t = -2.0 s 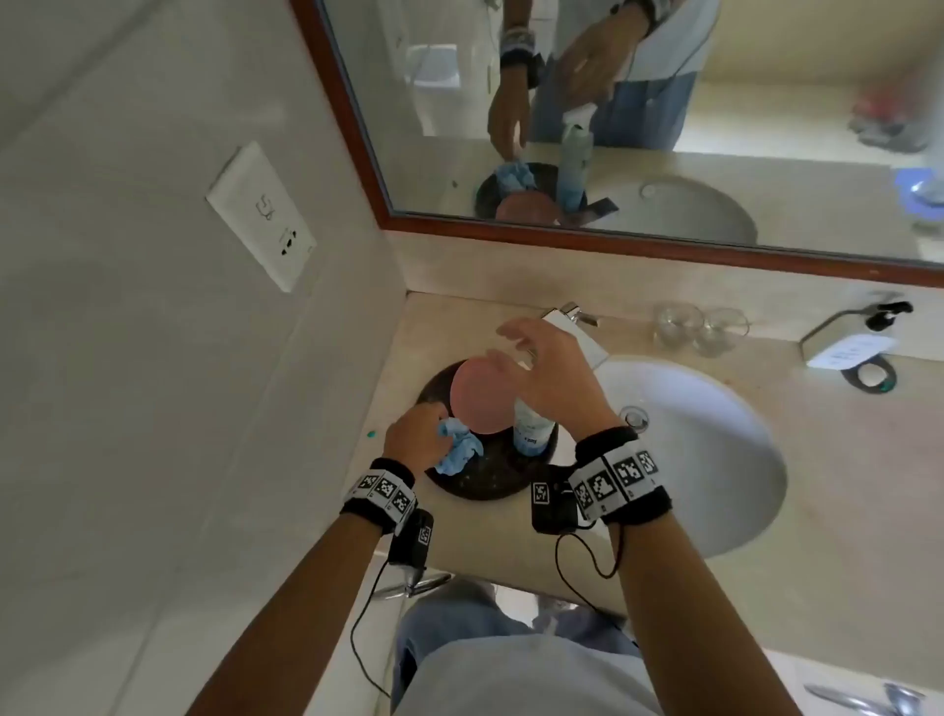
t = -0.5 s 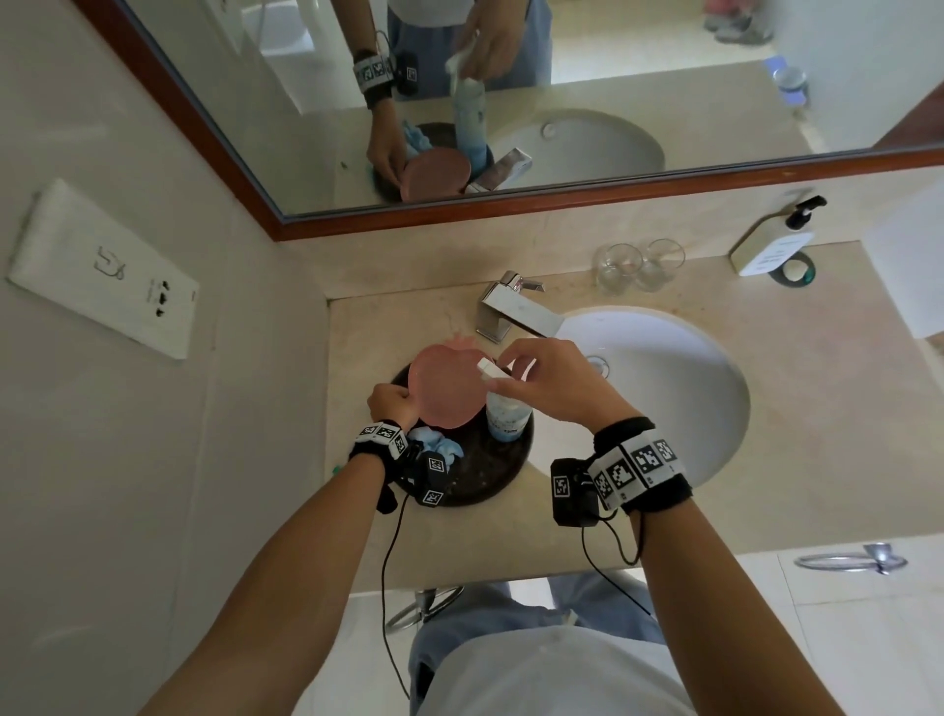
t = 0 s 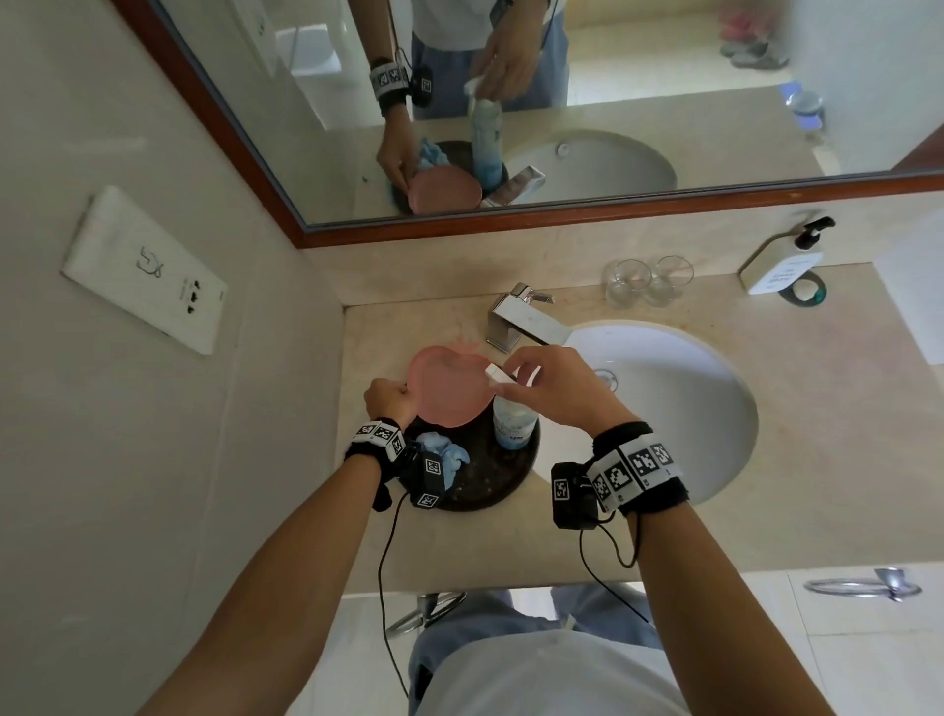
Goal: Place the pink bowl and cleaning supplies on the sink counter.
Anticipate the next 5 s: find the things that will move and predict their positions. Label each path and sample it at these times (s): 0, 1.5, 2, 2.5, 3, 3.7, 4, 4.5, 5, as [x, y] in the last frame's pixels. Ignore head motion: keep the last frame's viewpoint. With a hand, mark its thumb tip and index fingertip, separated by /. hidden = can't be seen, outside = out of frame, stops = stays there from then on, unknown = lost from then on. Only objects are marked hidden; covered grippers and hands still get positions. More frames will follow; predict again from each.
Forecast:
pink apple-shaped bowl: [450, 385] [611, 294] [790, 360] [873, 437] [912, 424] [874, 421] stops
left hand: [402, 403]/[407, 408] [538, 306]/[544, 305] [713, 352]/[717, 350] [795, 430]/[795, 438] [841, 431]/[863, 432] [807, 422]/[824, 426] [714, 423]/[703, 415] [480, 485]/[443, 462] [458, 477]/[427, 434]
right hand: [491, 384]/[505, 382] [666, 293]/[658, 287] [841, 381]/[837, 369] [939, 457]/[922, 454] outside [927, 414]/[929, 415] [810, 332]/[804, 322] [551, 433]/[542, 369] [520, 438]/[523, 388]

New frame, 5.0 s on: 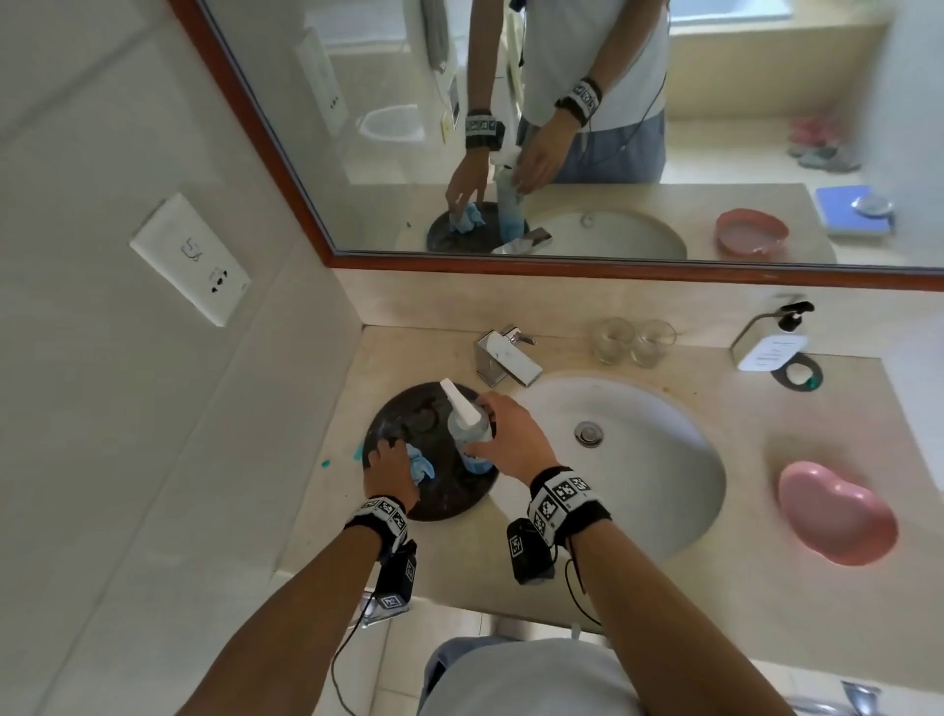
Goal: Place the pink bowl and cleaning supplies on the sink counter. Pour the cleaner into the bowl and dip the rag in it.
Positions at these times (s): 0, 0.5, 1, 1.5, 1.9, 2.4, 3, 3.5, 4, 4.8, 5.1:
spray bottle of blue cleaner: [474, 438] [470, 435] [472, 434] [499, 415] [681, 383] [762, 400] stops
white spray trigger head: [459, 402] [455, 400] [459, 398] [507, 370] [725, 323] [799, 348] stops
blue rag: [417, 465] [424, 471] [456, 476] [493, 474] [600, 461] [686, 452] [837, 480] outside [893, 514] [924, 509] outside
left hand: [418, 487]/[399, 442] [423, 482]/[407, 437] [446, 480]/[435, 469] [473, 476]/[463, 469] [579, 454]/[564, 444] [644, 443]/[637, 429] [777, 472]/[755, 455] [815, 515]/[829, 504] [782, 510]/[780, 494] [787, 512]/[784, 515] [771, 499]/[766, 481]
right hand: [463, 450]/[477, 407] [458, 443]/[474, 406] [468, 448]/[481, 409] [489, 416]/[520, 395] [682, 365]/[722, 360] [767, 392]/[805, 382] [782, 453]/[771, 448] [906, 506]/[900, 498] [823, 519]/[833, 511] [844, 513]/[846, 484] [913, 489]/[914, 467]

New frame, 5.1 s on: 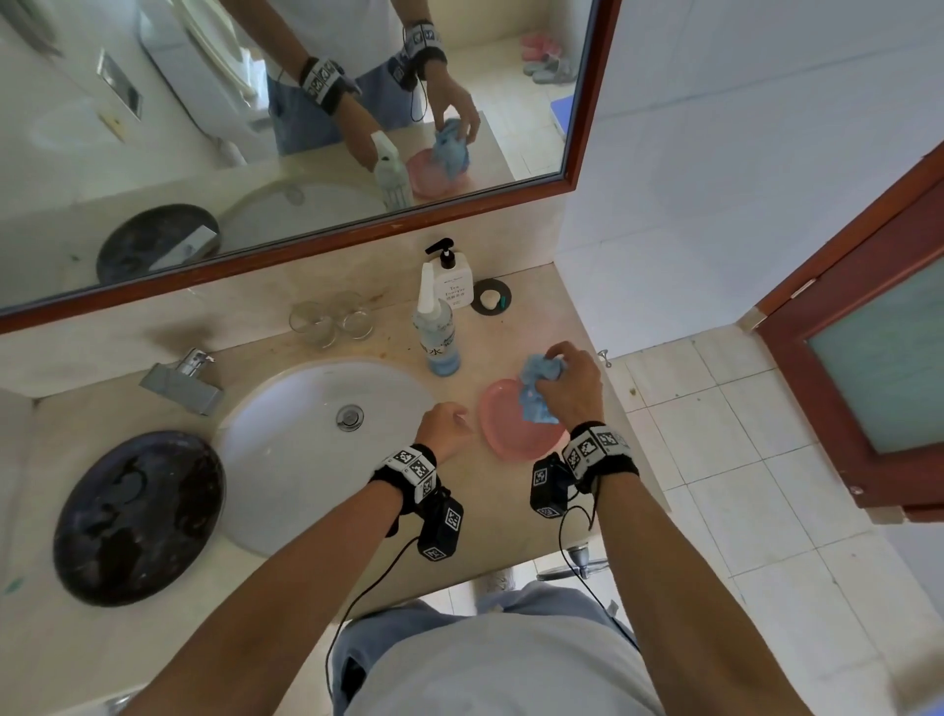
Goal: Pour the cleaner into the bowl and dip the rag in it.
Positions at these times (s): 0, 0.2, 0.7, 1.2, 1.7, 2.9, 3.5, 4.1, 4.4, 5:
spray bottle of blue cleaner: [437, 340] [437, 340] [438, 337] [440, 338] [452, 355] [463, 352] [479, 352] [490, 353] [487, 358] [544, 384]
white spray trigger head: [426, 288] [426, 288] [427, 288] [425, 288] [448, 290] [447, 278] [452, 280] [483, 285] [479, 285] [424, 243]
blue rag: [540, 387] [573, 386] [587, 453] [585, 544] stops
left hand: [460, 429]/[463, 413] [442, 406]/[435, 391] [459, 350]/[417, 323] [457, 335]/[426, 323] [460, 362]/[441, 318] [465, 310]/[440, 298] [469, 315]/[446, 283] [454, 310]/[462, 288] [486, 311]/[481, 292] [449, 258]/[433, 257]
right hand: [546, 380]/[543, 362] [570, 359]/[578, 336] [590, 379]/[593, 364] [562, 431]/[578, 404] [436, 370]/[459, 326] [438, 359]/[471, 320] [454, 357]/[486, 321] [467, 360]/[501, 321] [467, 368]/[495, 324] [533, 414]/[549, 370]

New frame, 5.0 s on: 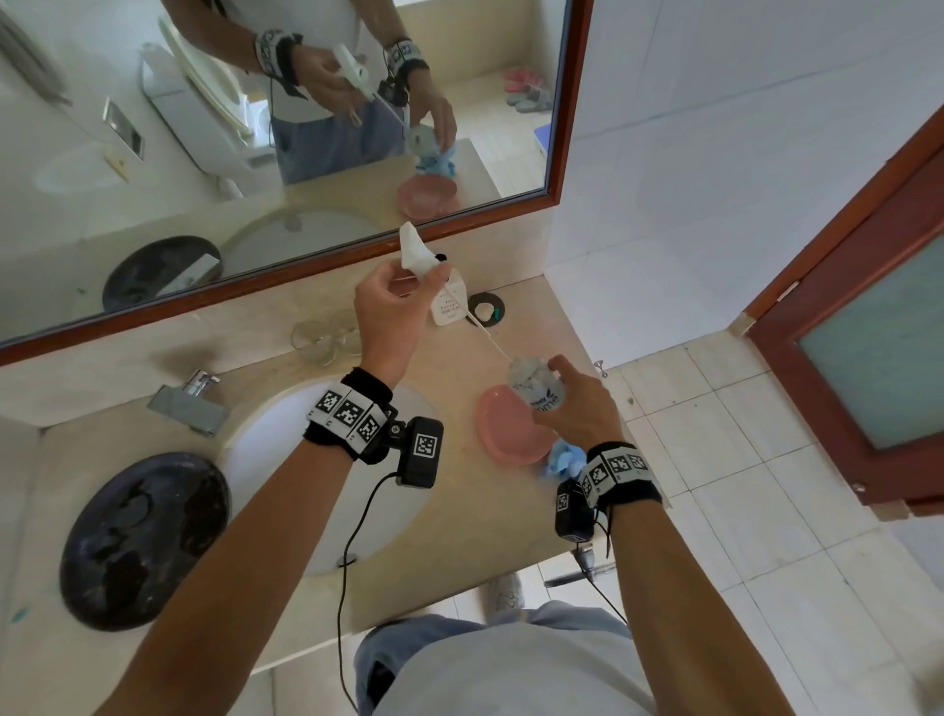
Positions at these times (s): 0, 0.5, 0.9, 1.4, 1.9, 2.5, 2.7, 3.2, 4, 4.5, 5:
spray bottle of blue cleaner: [540, 388] [567, 415] [577, 430] [583, 434] [591, 433] [583, 420] [578, 408] [534, 344] [465, 331] [443, 327] [442, 322]
white spray trigger head: [419, 254] [402, 249] [408, 262] [408, 263] [410, 266] [412, 271] [418, 269] [406, 223] [385, 231] [415, 267] [405, 276]
left hand: [443, 266]/[428, 267] [430, 261]/[418, 262] [436, 276]/[420, 275] [436, 276]/[419, 276] [438, 279]/[420, 277] [438, 285]/[423, 283] [442, 286]/[427, 280] [434, 246]/[418, 237] [410, 254]/[394, 243] [427, 287]/[395, 246] [363, 273]/[356, 224]
right hand: [531, 416]/[544, 372] [547, 433]/[565, 399] [577, 449]/[573, 412] [578, 448]/[574, 414] [589, 438]/[580, 408] [579, 436]/[580, 404] [564, 420]/[577, 392] [523, 375]/[540, 333] [451, 355]/[467, 313] [427, 344]/[443, 303] [430, 345]/[444, 302]

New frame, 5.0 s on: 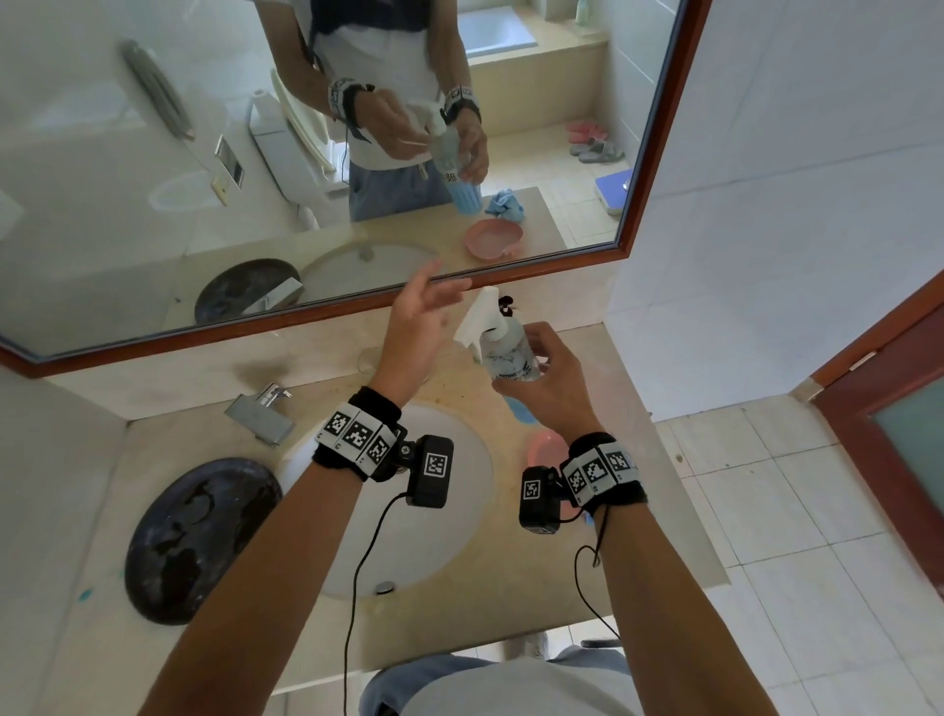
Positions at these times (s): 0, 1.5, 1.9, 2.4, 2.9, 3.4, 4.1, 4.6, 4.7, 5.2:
spray bottle of blue cleaner: [512, 365] [520, 373] [516, 377] [508, 402] [509, 375] [500, 392] stops
white spray trigger head: [481, 317] [502, 318] [497, 324] [497, 334] [504, 341] [490, 363] stops
blue rag: [660, 545] [660, 545] [660, 545] [660, 545] [660, 545] [660, 545] [636, 534] [673, 526] [672, 507] [600, 463]
left hand: [446, 313]/[445, 268] [510, 338]/[488, 306] [505, 348]/[478, 309] [497, 358]/[512, 330] [447, 367]/[438, 333] [474, 428]/[473, 403] [536, 479]/[549, 447] [541, 479]/[539, 452] [542, 478]/[540, 453] [518, 479]/[514, 446]
right hand: [498, 385]/[515, 345] [500, 390]/[521, 349] [497, 390]/[512, 346] [503, 414]/[497, 361] [492, 387]/[513, 353] [488, 405]/[504, 367] [608, 541]/[601, 506] [649, 522]/[632, 482] [643, 500]/[634, 469] [580, 485]/[580, 449]

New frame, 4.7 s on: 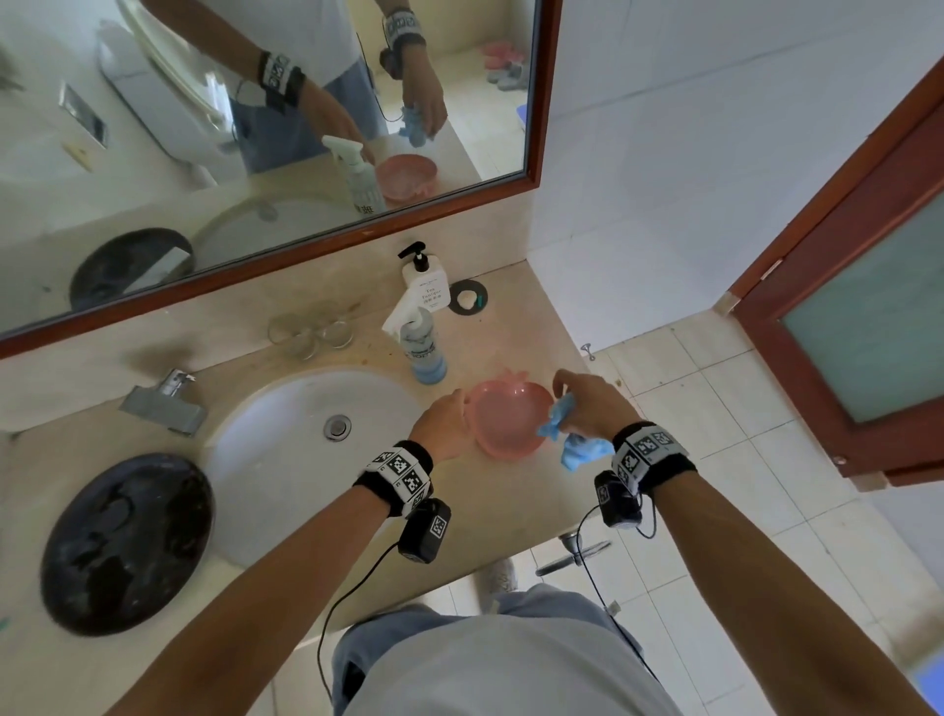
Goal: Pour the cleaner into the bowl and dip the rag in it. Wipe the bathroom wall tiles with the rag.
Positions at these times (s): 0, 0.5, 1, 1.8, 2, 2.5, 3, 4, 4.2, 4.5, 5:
blue rag: [572, 435] [495, 405] [490, 407] [513, 382] [465, 407] outside hidden hidden hidden hidden hidden
left hand: [473, 424]/[469, 400] [450, 429]/[443, 397] [448, 430]/[441, 397] [470, 414]/[460, 394] [467, 426]/[442, 404] [246, 554]/[214, 517] outside unknown
right hand: [571, 429]/[560, 402] [512, 425]/[509, 390] [506, 427]/[503, 389] [520, 378]/[543, 384] [488, 395]/[484, 408] [237, 498]/[251, 499] outside unknown

